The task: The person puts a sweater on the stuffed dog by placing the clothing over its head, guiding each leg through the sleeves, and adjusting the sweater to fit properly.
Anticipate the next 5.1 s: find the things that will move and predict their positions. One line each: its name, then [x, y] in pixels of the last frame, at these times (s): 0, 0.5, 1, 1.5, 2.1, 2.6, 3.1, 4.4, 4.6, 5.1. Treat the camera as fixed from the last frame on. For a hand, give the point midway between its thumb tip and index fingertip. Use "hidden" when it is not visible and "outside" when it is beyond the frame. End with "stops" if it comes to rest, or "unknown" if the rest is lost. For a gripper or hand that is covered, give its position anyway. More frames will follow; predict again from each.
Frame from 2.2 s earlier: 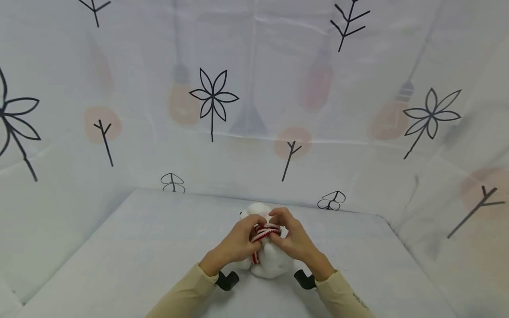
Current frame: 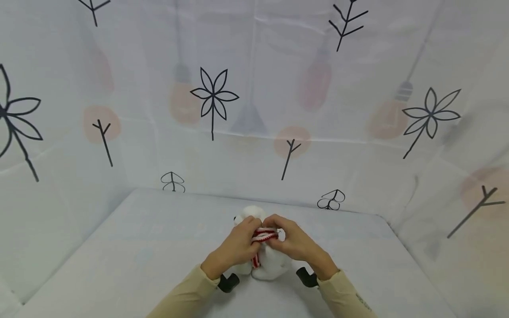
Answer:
white stuffed dog: [266, 251] [268, 252] [269, 250] [272, 251] [272, 251] [266, 230] [262, 227] [261, 225] [262, 224] [262, 213]
left hand: [266, 240] [267, 239] [278, 238] [276, 238] [275, 238] [270, 230] [271, 232] [258, 225] [258, 230] [254, 219]
right hand: [272, 236] [275, 234] [278, 231] [279, 235] [279, 236] [284, 219] [276, 228] [288, 227] [288, 230] [281, 233]

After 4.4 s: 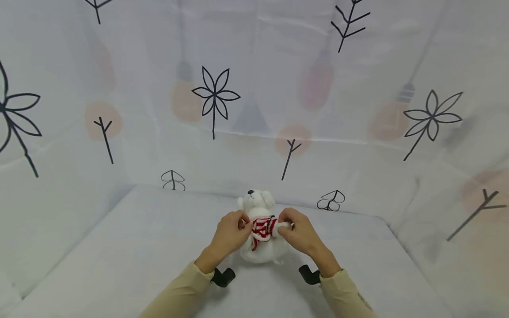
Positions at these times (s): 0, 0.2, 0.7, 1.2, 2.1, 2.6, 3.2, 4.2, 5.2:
white stuffed dog: [261, 225] [261, 224] [262, 213] [264, 216] [264, 219] [263, 222] [263, 224] [263, 216] [261, 217]
right hand: [288, 227] [288, 230] [281, 233] [278, 230] [279, 223] [280, 222] [279, 223] [277, 220] [276, 219]

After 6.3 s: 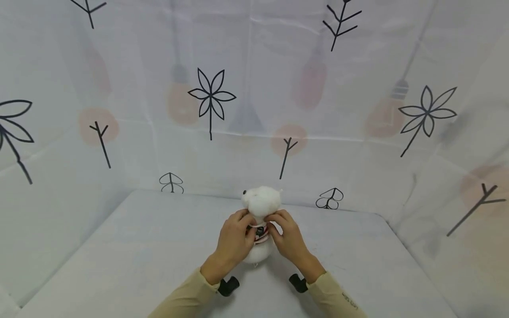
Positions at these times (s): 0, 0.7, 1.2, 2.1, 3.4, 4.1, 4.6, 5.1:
left hand: [262, 228] [264, 224] [260, 217] [255, 222] [252, 243] [248, 242] [251, 243] [254, 210]
right hand: [274, 224] [269, 222] [274, 220] [275, 222] [274, 245] [278, 243] [276, 242] [273, 215]

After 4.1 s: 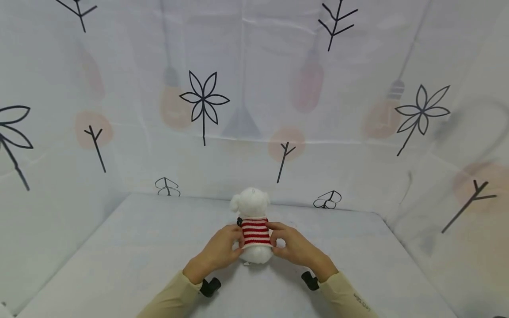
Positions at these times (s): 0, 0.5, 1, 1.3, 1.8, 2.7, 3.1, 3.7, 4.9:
red and white striped sweater: [255, 232] [255, 232] [256, 231] [257, 230] [257, 228] [257, 229] [258, 232] [261, 231] [271, 231]
left hand: [249, 251] [252, 252] [253, 216] [260, 216] [262, 219] [259, 223] [253, 229] [256, 233] [259, 225]
right hand: [280, 250] [278, 249] [273, 220] [272, 219] [275, 218] [271, 222] [275, 226] [273, 226] [281, 225]

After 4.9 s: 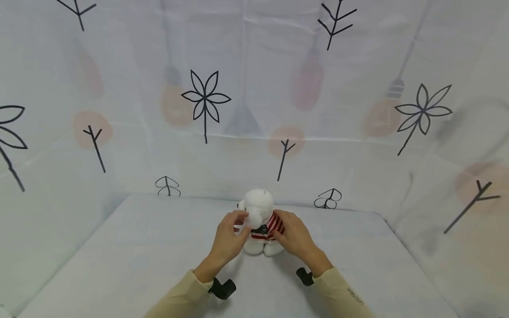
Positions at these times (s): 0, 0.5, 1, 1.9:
left hand: [257, 221] [247, 215] [252, 216] [259, 210]

